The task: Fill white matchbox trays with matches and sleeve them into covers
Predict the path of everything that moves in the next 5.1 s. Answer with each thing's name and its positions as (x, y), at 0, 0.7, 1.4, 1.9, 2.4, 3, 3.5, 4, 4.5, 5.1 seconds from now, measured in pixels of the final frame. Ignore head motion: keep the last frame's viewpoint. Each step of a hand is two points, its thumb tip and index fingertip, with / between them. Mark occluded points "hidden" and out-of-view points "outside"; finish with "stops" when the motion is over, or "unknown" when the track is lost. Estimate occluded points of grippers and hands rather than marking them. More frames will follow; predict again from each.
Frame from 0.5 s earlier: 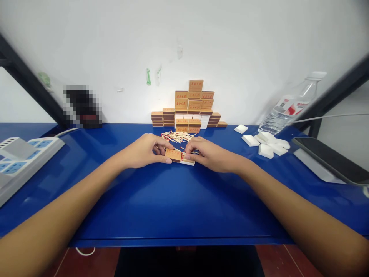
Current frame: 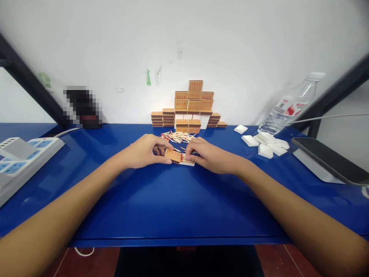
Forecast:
orange matchbox cover: (172, 155) (172, 155) (171, 147) (170, 144) (172, 139) (178, 136) (177, 136) (155, 110) stops
white tray full of matches: (187, 160) (188, 159) (186, 146) (186, 141) (187, 137) hidden hidden hidden hidden hidden
orange matchbox cover: hidden hidden hidden hidden hidden hidden (136, 147) (136, 147) (136, 147) (136, 140)
left hand: (173, 163)/(175, 153) (173, 162)/(175, 153) (171, 158)/(172, 145) (169, 155)/(171, 140) (168, 146)/(171, 134) (176, 141)/(173, 132) (174, 144)/(175, 130) (153, 113)/(154, 109) (152, 117)/(150, 116) (135, 143)/(135, 140)
right hand: (186, 157)/(188, 161) (192, 142)/(194, 145) (189, 153)/(192, 144) (188, 145)/(189, 140) (190, 138)/(191, 137) (182, 139)/(180, 135) (180, 148)/(177, 131) (191, 142)/(186, 141) (203, 132)/(200, 135) (226, 123)/(224, 127)

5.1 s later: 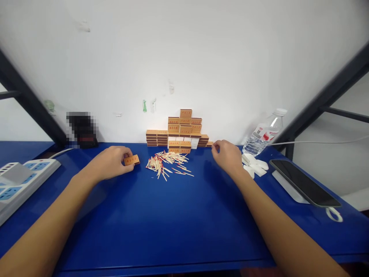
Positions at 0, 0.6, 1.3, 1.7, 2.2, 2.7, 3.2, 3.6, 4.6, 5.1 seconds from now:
orange matchbox cover: (132, 161) (158, 169) (155, 172) (133, 156) (130, 164) (128, 168) stops
white matchbox tray: hidden hidden (226, 150) (226, 151) (192, 162) (178, 194) (176, 188) stops
red-tipped matchstick: hidden hidden hidden hidden hidden (181, 173) (181, 177) (176, 196) hidden hidden
red-tipped matchstick: hidden hidden hidden hidden hidden hidden (176, 171) (176, 172) (176, 195) hidden
left hand: (131, 165)/(131, 161) (158, 176)/(160, 167) (158, 176)/(163, 160) (135, 159)/(136, 152) (134, 165)/(130, 163) (173, 199)/(178, 182) (172, 194)/(170, 186) stops
right hand: (214, 147)/(213, 149) (213, 150)/(212, 152) (226, 149)/(231, 151) (224, 151)/(228, 152) (195, 166)/(197, 167) (187, 180)/(188, 178) (184, 180)/(188, 181) (177, 174)/(183, 179) (180, 192)/(182, 195) (180, 171)/(183, 174)

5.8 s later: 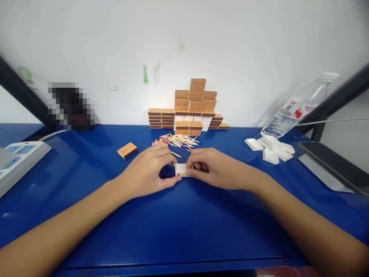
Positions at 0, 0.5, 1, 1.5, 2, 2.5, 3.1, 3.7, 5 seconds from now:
red-tipped matchstick: hidden (191, 151) (184, 168) hidden hidden hidden hidden hidden hidden
red-tipped matchstick: hidden hidden hidden (189, 151) (183, 169) hidden hidden hidden hidden
right hand: (190, 171)/(193, 176) (195, 153)/(200, 156) (187, 166)/(190, 169) (195, 152)/(198, 154) (188, 165)/(192, 169) (192, 149)/(195, 151) (194, 146)/(195, 148) (196, 148)/(196, 150) (193, 151)/(195, 154)

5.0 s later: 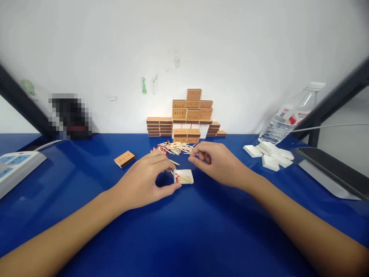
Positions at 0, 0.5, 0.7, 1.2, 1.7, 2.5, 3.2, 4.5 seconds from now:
white matchbox tray: (183, 176) (184, 177) (183, 176) (183, 176) (181, 174) (181, 177) (184, 179) (170, 170)
red-tipped matchstick: hidden (196, 153) (195, 154) (193, 156) (192, 156) (180, 176) hidden hidden
left hand: (179, 183)/(176, 174) (180, 185)/(178, 176) (178, 183)/(175, 175) (178, 182)/(176, 174) (178, 180)/(174, 173) (177, 183)/(173, 177) (179, 185)/(176, 177) (166, 175)/(164, 166)
right hand: (191, 158)/(194, 162) (200, 152)/(201, 156) (202, 152)/(203, 156) (197, 155)/(196, 154) (197, 155)/(200, 160) (181, 176)/(185, 179) (193, 156)/(195, 160) (175, 162)/(177, 164)

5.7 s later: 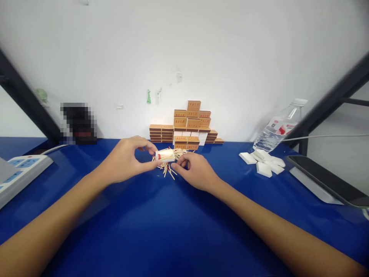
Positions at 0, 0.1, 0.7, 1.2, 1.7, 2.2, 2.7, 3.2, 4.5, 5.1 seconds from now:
white matchbox tray: (165, 155) (163, 151) (172, 166) (178, 174) (168, 155) (167, 154) (175, 167) (166, 153) (176, 169) (178, 167)
red-tipped matchstick: hidden (165, 173) (189, 168) (179, 170) hidden hidden hidden hidden hidden hidden
left hand: (162, 162)/(157, 156) (159, 157)/(154, 151) (169, 173)/(163, 164) (174, 179)/(170, 173) (164, 162)/(160, 156) (164, 160)/(158, 155) (172, 173)/(167, 165) (163, 159)/(158, 154) (173, 175)/(169, 168) (174, 171)/(169, 166)
right hand: (173, 165)/(179, 170) (166, 171)/(175, 171) (193, 166)/(196, 171) (184, 167)/(185, 170) (178, 166)/(180, 170) (171, 176)/(174, 179) (181, 160)/(182, 163) (173, 179)/(176, 180) (186, 160)/(178, 158) (184, 160)/(183, 162)

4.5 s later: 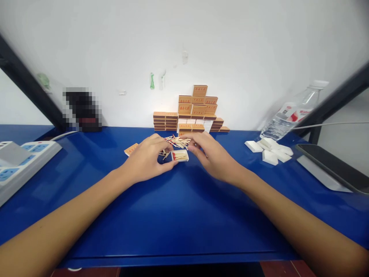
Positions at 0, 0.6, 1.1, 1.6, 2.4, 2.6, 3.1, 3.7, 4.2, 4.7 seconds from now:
white matchbox tray: (180, 155) (181, 153) (183, 161) (184, 165) (183, 165) (183, 165) (183, 165) (186, 166) stops
red-tipped matchstick: hidden hidden hidden hidden (188, 146) (190, 147) (196, 151) (193, 150) (185, 163) hidden
left hand: (176, 161)/(173, 154) (177, 157)/(173, 152) (181, 166)/(177, 160) (181, 173)/(177, 166) (165, 156)/(161, 159) (167, 156)/(162, 157) (171, 156)/(170, 155) (180, 171)/(181, 162) (180, 172)/(180, 165) (182, 175)/(181, 169)
right hand: (190, 146)/(182, 143) (188, 147)/(187, 149) (187, 157)/(186, 160) (186, 161)/(187, 164) (191, 147)/(196, 147) (192, 147)/(195, 152) (202, 150)/(203, 155) (199, 150)/(199, 155) (188, 162)/(192, 164) (192, 147)/(194, 149)

